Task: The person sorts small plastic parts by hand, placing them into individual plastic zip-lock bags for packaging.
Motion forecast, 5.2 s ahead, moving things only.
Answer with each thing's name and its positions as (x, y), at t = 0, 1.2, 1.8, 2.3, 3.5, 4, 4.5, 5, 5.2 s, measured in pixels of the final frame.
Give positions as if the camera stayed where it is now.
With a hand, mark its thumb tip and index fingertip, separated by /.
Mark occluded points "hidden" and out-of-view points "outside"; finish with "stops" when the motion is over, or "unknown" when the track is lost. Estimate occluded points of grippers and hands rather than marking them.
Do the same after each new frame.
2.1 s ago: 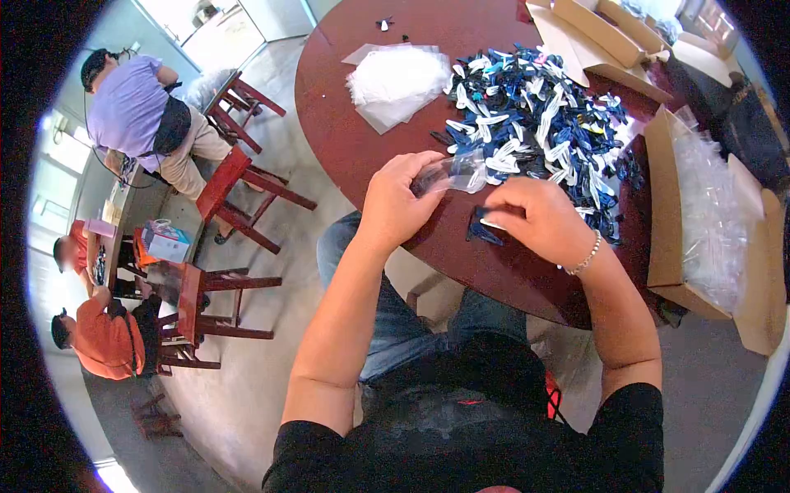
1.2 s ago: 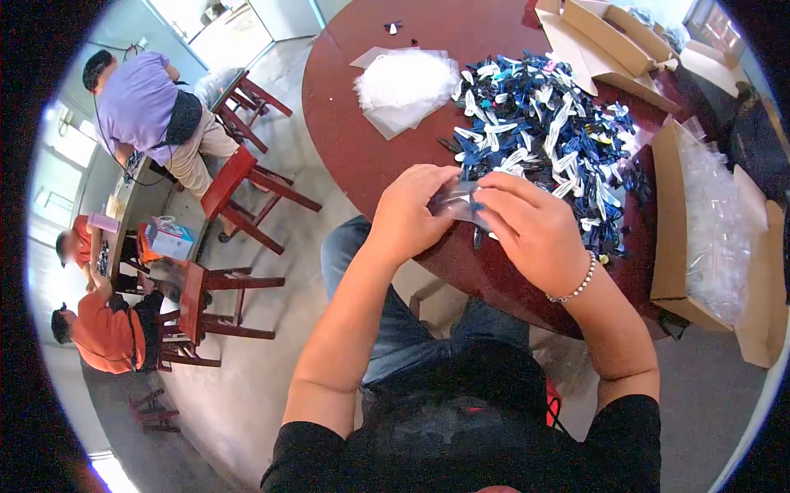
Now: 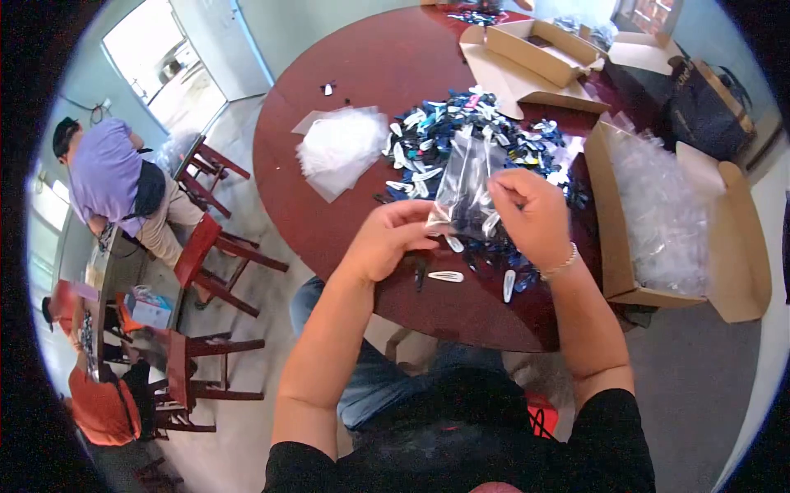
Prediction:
clear zip-lock bag: (469, 185) (676, 235) (678, 260) (678, 260) hidden hidden hidden hidden hidden
small bunch of dark blue hair clips: (465, 217) (671, 248) (677, 265) (677, 265) hidden hidden hidden hidden hidden
left hand: (432, 224)/(442, 209) (432, 235)/(440, 223) (436, 237)/(443, 228) stops
right hand: (491, 188)/(489, 185) (668, 254)/(668, 254) (670, 272)/(671, 272) (662, 280)/(664, 279) (624, 284)/(612, 249) (641, 267)/(622, 234) (646, 264)/(633, 254) (644, 261)/(639, 251) (647, 246)/(645, 243)

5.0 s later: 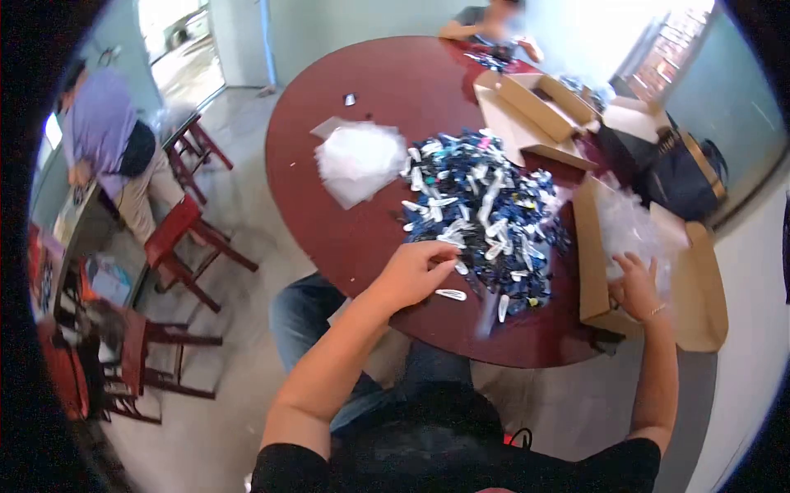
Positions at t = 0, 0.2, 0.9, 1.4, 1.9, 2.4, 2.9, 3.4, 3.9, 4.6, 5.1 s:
clear zip-lock bag: hidden hidden (359, 195) (395, 201) (437, 216) (441, 222) (463, 229) (461, 235) (447, 245) (433, 253) (430, 236)
left hand: (453, 263)/(455, 254) (454, 260)/(457, 253) (377, 220)/(369, 204) (380, 202)/(401, 217) (427, 233)/(434, 234) (431, 243)/(433, 242) (441, 250)/(449, 241) (437, 249)/(442, 239) (445, 262)/(444, 219) (442, 268)/(447, 240) (441, 256)/(434, 240)
right hand: (613, 298)/(610, 290) (617, 286)/(616, 283) (362, 211)/(351, 198) (413, 198)/(414, 192) (478, 234)/(461, 223) (451, 243)/(447, 215) (458, 245)/(458, 240) (459, 251)/(455, 246) (451, 277)/(448, 270) (453, 284)/(449, 276) (559, 212)/(554, 200)

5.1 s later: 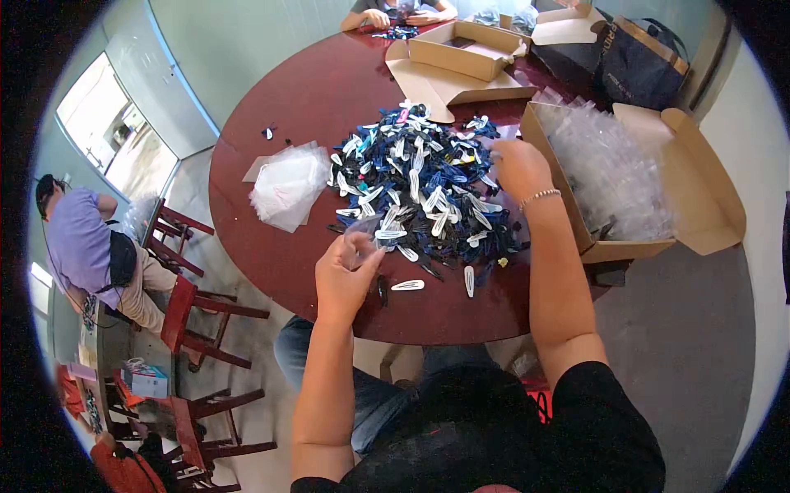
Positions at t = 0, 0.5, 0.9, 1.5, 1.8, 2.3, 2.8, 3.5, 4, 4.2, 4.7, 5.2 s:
clear zip-lock bag: (362, 238) (365, 241) (364, 239) (363, 246) (369, 236) (372, 242) (372, 241) (373, 242) (353, 234) (344, 231) (355, 233) (358, 234)
dark hair clip with yellow ornament: (502, 261) (502, 261) (502, 261) (502, 261) (502, 261) (502, 261) (502, 261) (430, 234) (357, 250) (352, 249) (359, 250) (360, 250)
left hand: (379, 253)/(368, 240) (381, 253)/(371, 240) (379, 252)/(370, 240) (385, 253)/(375, 238) (382, 252)/(373, 238) (383, 256)/(375, 243) (382, 254)/(373, 243) (386, 255)/(376, 241) (376, 248)/(367, 234) (364, 242)/(362, 231) (372, 246)/(370, 239) (374, 248)/(370, 240)
right hand: (498, 155)/(490, 144) (500, 167)/(497, 165) (489, 193)/(487, 186) (369, 246)/(357, 228) (495, 217)/(491, 202) (519, 257)/(520, 247) (517, 230)/(518, 221) (432, 252)/(421, 231) (418, 226)/(410, 211) (465, 256)/(461, 242) (436, 276)/(441, 259) (443, 273)/(439, 267)

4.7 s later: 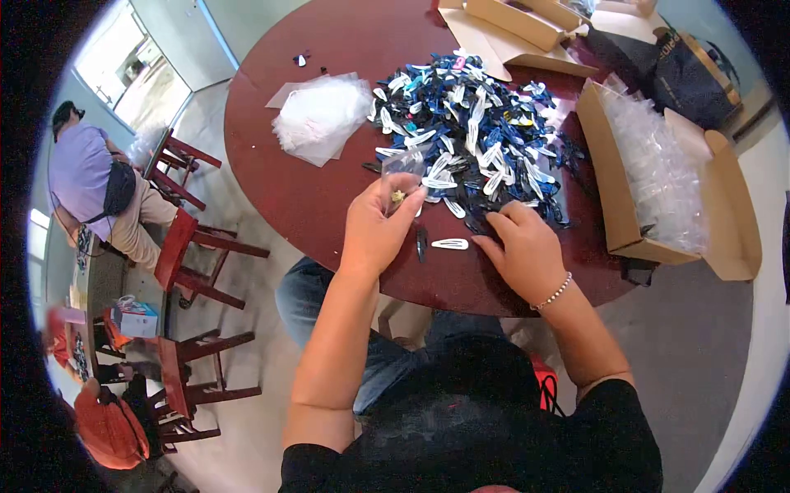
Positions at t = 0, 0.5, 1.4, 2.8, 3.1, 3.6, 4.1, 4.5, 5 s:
clear zip-lock bag: (401, 176) (405, 178) (379, 178) (655, 200) (653, 206) hidden hidden hidden hidden
dark hair clip with yellow ornament: (397, 196) (399, 196) (401, 198) (640, 210) hidden hidden hidden hidden hidden
left hand: (421, 193)/(417, 185) (423, 196)/(417, 187) (419, 205)/(422, 170) (433, 208)/(438, 191) (434, 208)/(438, 191) (434, 208)/(440, 191) (454, 367)/(459, 350) (439, 370)/(460, 356) (466, 385)/(484, 355)
right hand: (484, 239)/(493, 221) (491, 236)/(487, 229) (447, 169)/(433, 126) (665, 210)/(665, 212) (660, 214)/(664, 216) (454, 264)/(467, 261) (443, 190)/(433, 182) (409, 242)/(398, 234) (395, 272)/(384, 265)

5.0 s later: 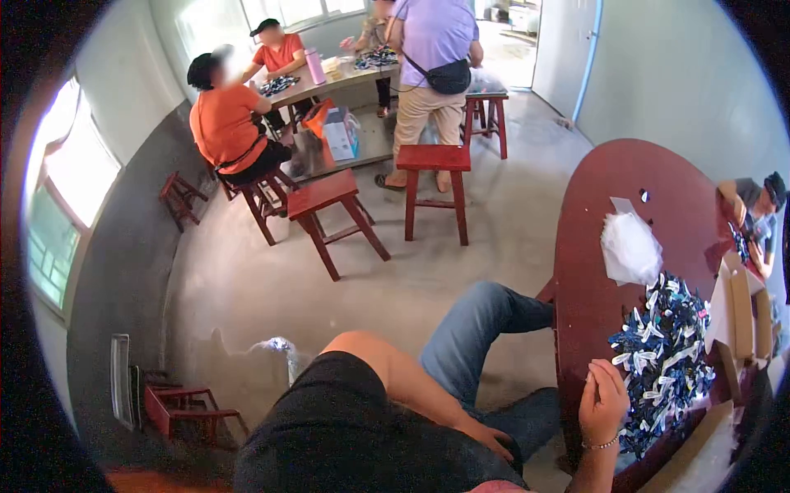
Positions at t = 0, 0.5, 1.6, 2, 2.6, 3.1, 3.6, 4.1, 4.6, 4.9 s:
left hand: (478, 467)/(506, 468) (485, 469)/(500, 476) (478, 464)/(501, 471) (490, 463)/(507, 468) (493, 466)/(511, 469) outside (691, 362)/(692, 359) (668, 348)/(668, 344) (672, 335)/(675, 324) (670, 336)/(674, 326)
right hand: (593, 376)/(594, 367) (576, 377)/(578, 368) (575, 381)/(575, 373) (574, 382)/(573, 374) (569, 384)/(570, 375) (581, 379)/(581, 371) (632, 374)/(641, 363) (642, 319)/(648, 303) (631, 266)/(629, 255) (629, 263)/(635, 266)

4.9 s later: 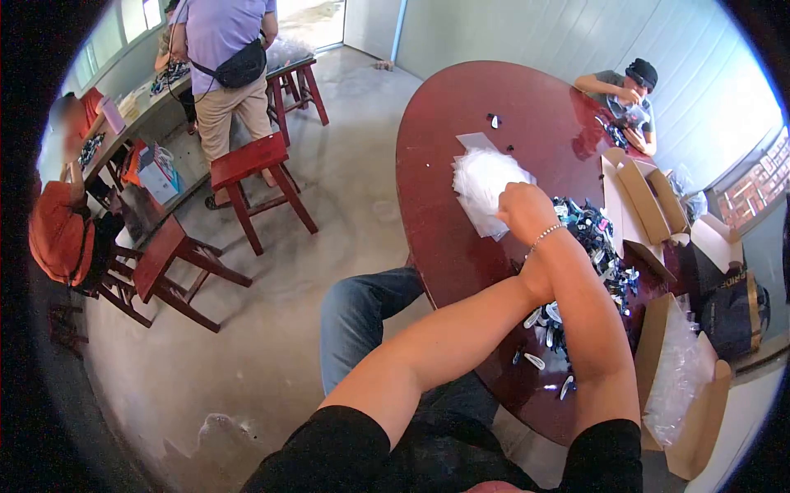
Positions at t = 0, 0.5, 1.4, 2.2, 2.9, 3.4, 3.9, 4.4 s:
clear zip-lock bag: (494, 192) (538, 194) (601, 272) (609, 283) (585, 277) (588, 286) (592, 290) (586, 292)
left hand: (580, 275)/(580, 261) (584, 271)/(575, 270) (585, 269)/(584, 273) (579, 291)/(584, 287) (574, 286)/(592, 265) (578, 287)/(601, 272) (576, 302)/(602, 280) (571, 305)/(598, 283)
right hand: (501, 209)/(509, 210) (551, 191)/(551, 193) (631, 280)/(641, 274) (605, 290)/(609, 281) (582, 304)/(584, 288) (578, 303)/(575, 284) (576, 313)/(576, 297) (575, 315)/(575, 305)

